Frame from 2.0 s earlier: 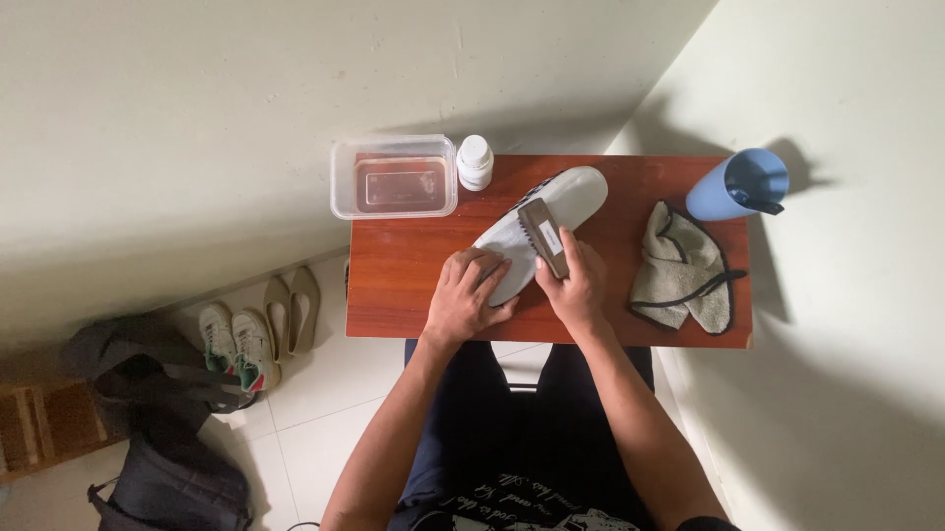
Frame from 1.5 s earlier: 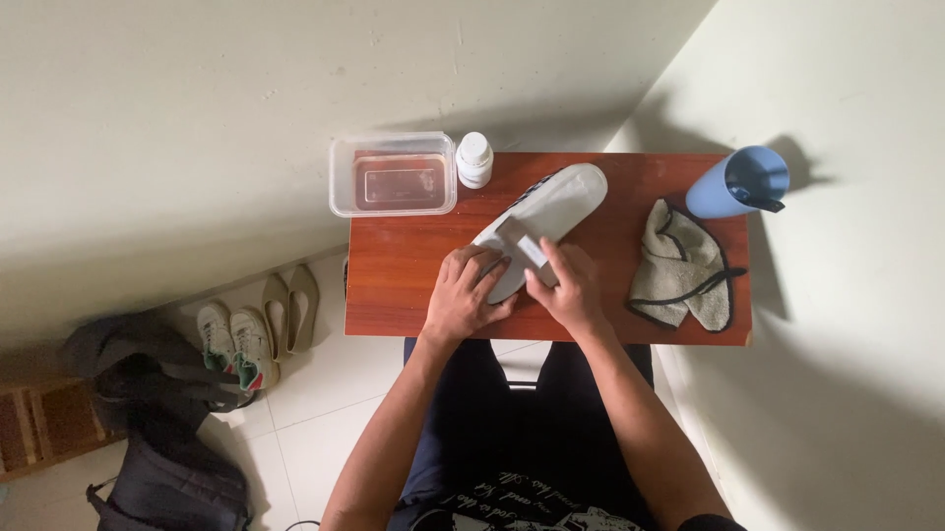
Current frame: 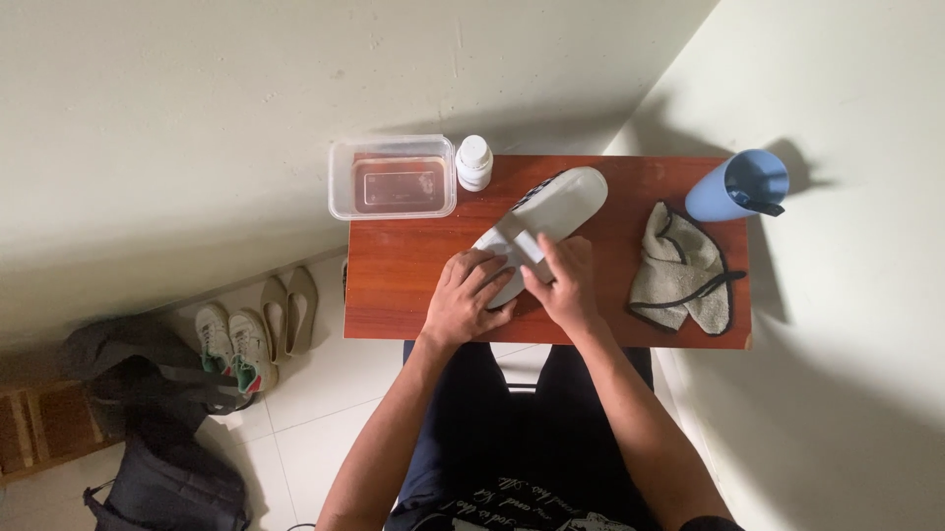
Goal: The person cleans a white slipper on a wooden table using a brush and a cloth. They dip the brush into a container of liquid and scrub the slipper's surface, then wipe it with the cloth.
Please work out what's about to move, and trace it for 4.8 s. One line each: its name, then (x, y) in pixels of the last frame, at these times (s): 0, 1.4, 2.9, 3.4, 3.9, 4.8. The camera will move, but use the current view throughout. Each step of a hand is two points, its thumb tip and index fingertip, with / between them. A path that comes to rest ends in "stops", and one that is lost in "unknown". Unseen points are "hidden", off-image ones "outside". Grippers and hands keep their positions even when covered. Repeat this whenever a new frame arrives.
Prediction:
brown scrub brush with white label: (526, 246) (540, 258) (535, 256) (540, 255) (547, 249) (545, 235)
right hand: (521, 265)/(533, 231) (535, 277)/(552, 245) (526, 278)/(549, 251) (529, 277)/(552, 254) (537, 269)/(562, 248) (533, 256)/(560, 235)

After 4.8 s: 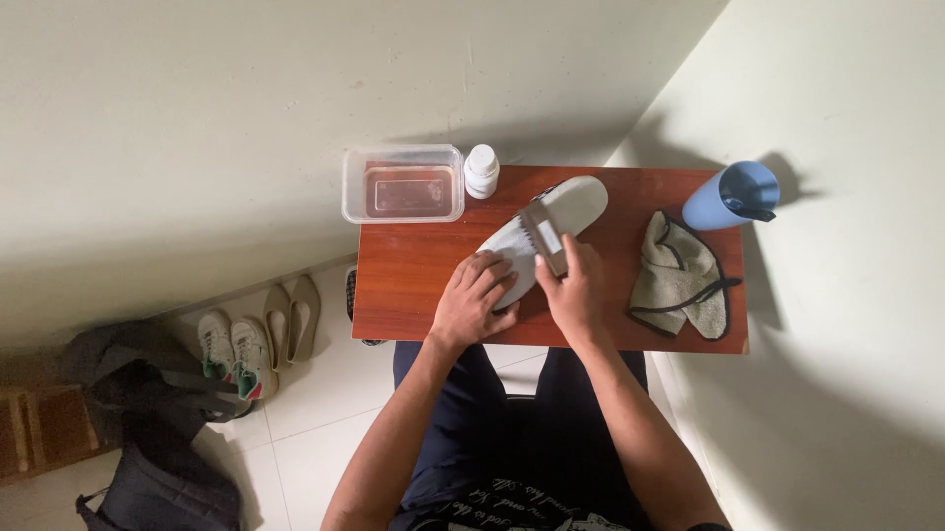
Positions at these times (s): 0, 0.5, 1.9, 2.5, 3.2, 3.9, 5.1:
brown scrub brush with white label: (545, 237) (534, 261) (556, 253) (558, 253) (538, 266) (534, 271) (523, 251)
right hand: (533, 258)/(559, 238) (528, 280)/(548, 254) (545, 271)/(567, 256) (545, 272)/(568, 254) (531, 281)/(552, 263) (526, 288)/(546, 263) (515, 271)/(540, 248)

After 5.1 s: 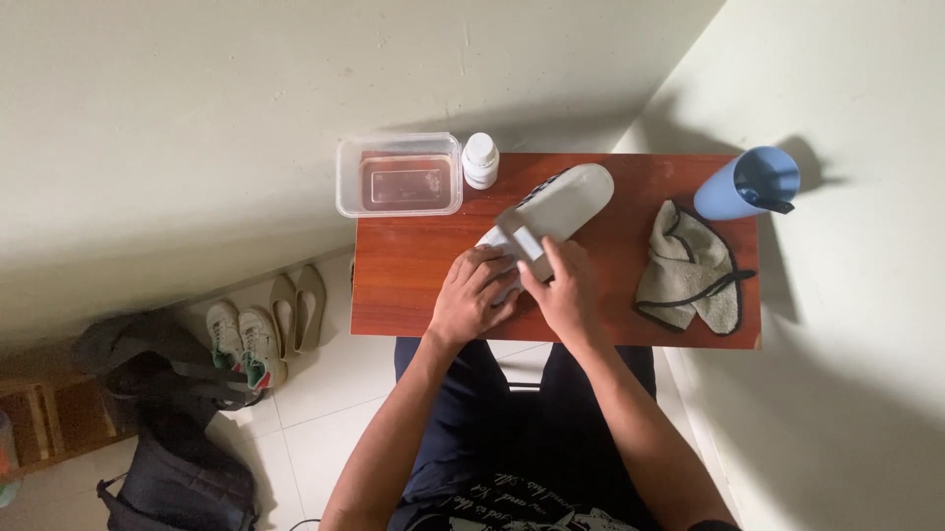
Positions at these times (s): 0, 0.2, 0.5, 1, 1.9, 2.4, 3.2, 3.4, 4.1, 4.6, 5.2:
brown scrub brush with white label: (524, 243) (546, 233) (554, 242) (542, 258) (557, 252) (539, 263) (561, 240) (533, 248) (533, 242) (567, 243) (564, 250)
right hand: (516, 264)/(542, 240) (533, 255)/(562, 233) (539, 262)/(565, 244) (532, 277)/(554, 255) (544, 270)/(564, 251) (530, 281)/(552, 260) (546, 258)/(567, 242) (530, 264)/(550, 242) (526, 265)/(546, 242) (552, 265)/(571, 246) (551, 269)/(571, 252)

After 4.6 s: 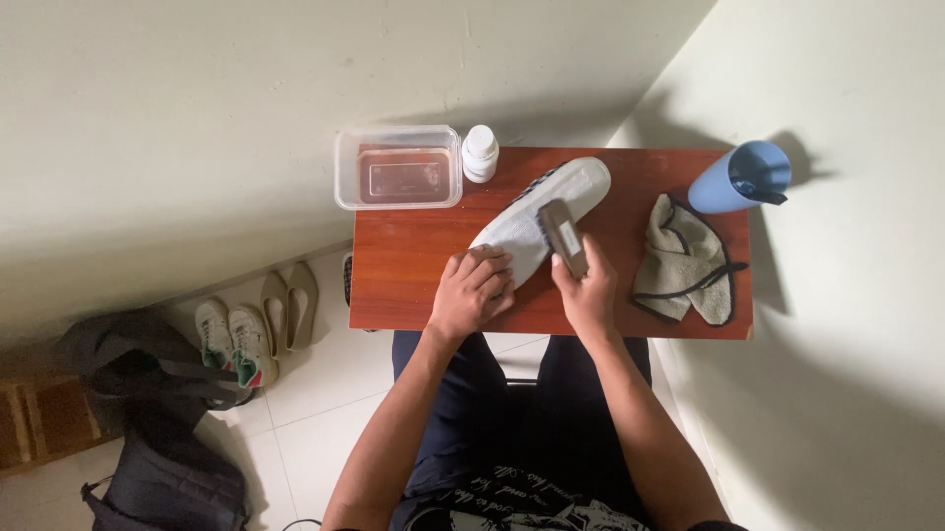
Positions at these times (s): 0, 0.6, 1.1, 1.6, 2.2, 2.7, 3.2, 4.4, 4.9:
brown scrub brush with white label: (564, 237) (561, 244) (546, 253) (530, 234) (554, 274) (521, 233) (549, 253) (537, 223) (545, 242)
right hand: (549, 259)/(568, 241) (548, 263)/(568, 246) (536, 273)/(554, 255) (521, 256)/(545, 235) (545, 295)/(567, 273) (512, 255)/(536, 231) (537, 276)/(566, 253) (530, 248)/(553, 225) (533, 267)/(558, 241)

